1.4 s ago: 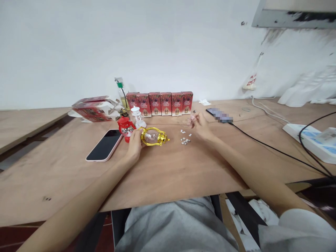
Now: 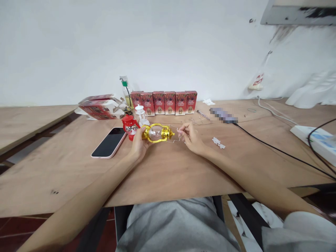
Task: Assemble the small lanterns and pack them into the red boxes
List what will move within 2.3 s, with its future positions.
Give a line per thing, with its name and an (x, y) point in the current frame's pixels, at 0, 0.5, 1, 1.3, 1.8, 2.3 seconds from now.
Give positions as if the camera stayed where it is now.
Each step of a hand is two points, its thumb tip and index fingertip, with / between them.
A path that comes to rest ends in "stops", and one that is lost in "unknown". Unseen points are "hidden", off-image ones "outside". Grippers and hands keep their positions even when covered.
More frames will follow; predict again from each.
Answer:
right hand: (179, 131)/(182, 131) (179, 133)/(175, 127) (178, 135)/(172, 132) (178, 136)/(171, 133) (178, 133)/(174, 133) (179, 133)/(175, 128)

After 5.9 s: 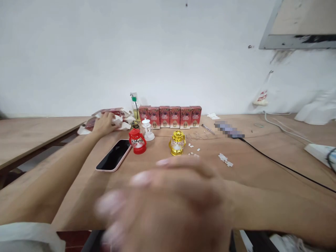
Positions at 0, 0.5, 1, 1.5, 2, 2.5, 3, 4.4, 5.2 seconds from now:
red lantern box: (109, 117) (94, 110) (157, 138) (163, 143) (162, 149) (164, 148) (166, 148) (168, 155) (167, 157)
left hand: (121, 123)/(114, 117) (113, 115)/(94, 104) (168, 151)/(164, 139) (176, 162)/(179, 150) (179, 163)/(174, 162) (179, 168)/(174, 161) (172, 157)/(173, 158) (171, 158)/(173, 147) (168, 160)/(174, 152)

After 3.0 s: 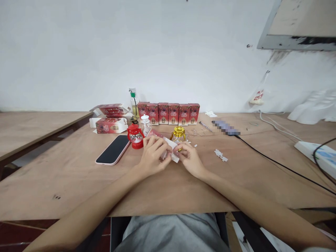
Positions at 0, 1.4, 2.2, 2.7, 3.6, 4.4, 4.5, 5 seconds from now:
gold lantern: (179, 136) (179, 136) (179, 136) (179, 136) (179, 136) (184, 129) (190, 114) (176, 115)
red lantern box: (164, 143) (166, 149) (165, 151) (165, 152) (165, 139) (169, 146) stops
left hand: (170, 151)/(171, 152) (169, 152)/(171, 142) (166, 154)/(172, 147) (173, 162)/(172, 149) (162, 147)/(154, 127) (174, 154)/(158, 132) (175, 154)/(159, 132) (176, 156)/(161, 133)
right hand: (175, 153)/(175, 153) (182, 149)/(178, 146) (174, 154)/(178, 153) (172, 158)/(178, 149) (172, 169)/(165, 161) (181, 131)/(181, 115) (191, 114)/(198, 98) (172, 111)/(179, 94)

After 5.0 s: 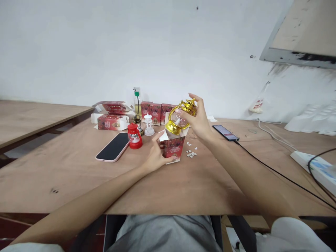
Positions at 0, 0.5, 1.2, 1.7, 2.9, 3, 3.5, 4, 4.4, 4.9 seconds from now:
gold lantern: (181, 117) (177, 130) hidden hidden hidden hidden hidden hidden hidden hidden
red lantern box: (172, 147) (173, 147) (173, 146) (173, 146) (182, 138) (187, 128) (205, 120) (210, 119) (205, 116) (203, 116)
left hand: (177, 157)/(163, 133) (177, 158)/(159, 128) (176, 158)/(171, 134) (176, 158)/(169, 132) (175, 161)/(171, 146) stops
right hand: (177, 113)/(185, 97) (167, 133)/(174, 131) (187, 125)/(189, 114) (171, 121)/(168, 119) (181, 143)/(175, 118) (188, 134)/(184, 112) (209, 124)/(208, 112) (214, 120)/(214, 110) (205, 115)/(207, 107) (207, 106)/(211, 103)

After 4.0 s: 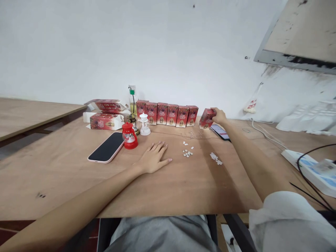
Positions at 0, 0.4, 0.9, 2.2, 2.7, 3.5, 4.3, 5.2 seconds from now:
red lantern box: (207, 118) (201, 115) stops
white lantern: (144, 125) (144, 125) (144, 125) (176, 124) (193, 127) (184, 136) (183, 137) (183, 138)
right hand: (210, 119)/(210, 109) (201, 115)/(203, 107) (203, 105)/(207, 103) (176, 127)/(177, 127) (187, 135)/(191, 130) (176, 145)/(182, 136) (175, 149)/(180, 138) (175, 150)/(179, 139)

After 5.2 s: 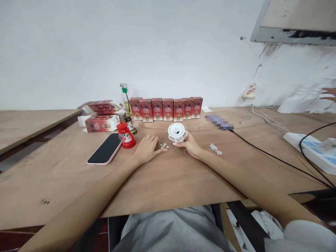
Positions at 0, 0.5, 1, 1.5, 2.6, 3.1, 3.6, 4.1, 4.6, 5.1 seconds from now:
white lantern: (177, 133) (177, 133) (175, 136) (173, 141) (173, 140) (173, 141) (173, 141) (176, 136) (178, 134) (178, 134)
left hand: (168, 149)/(159, 146) (166, 146)/(162, 146) (162, 138)/(155, 140) (166, 142)/(165, 142) (160, 136)/(157, 137) (168, 142)/(165, 141) (167, 142)/(170, 141) (166, 139)/(167, 136) (169, 145)/(162, 144) (169, 144)/(162, 145)

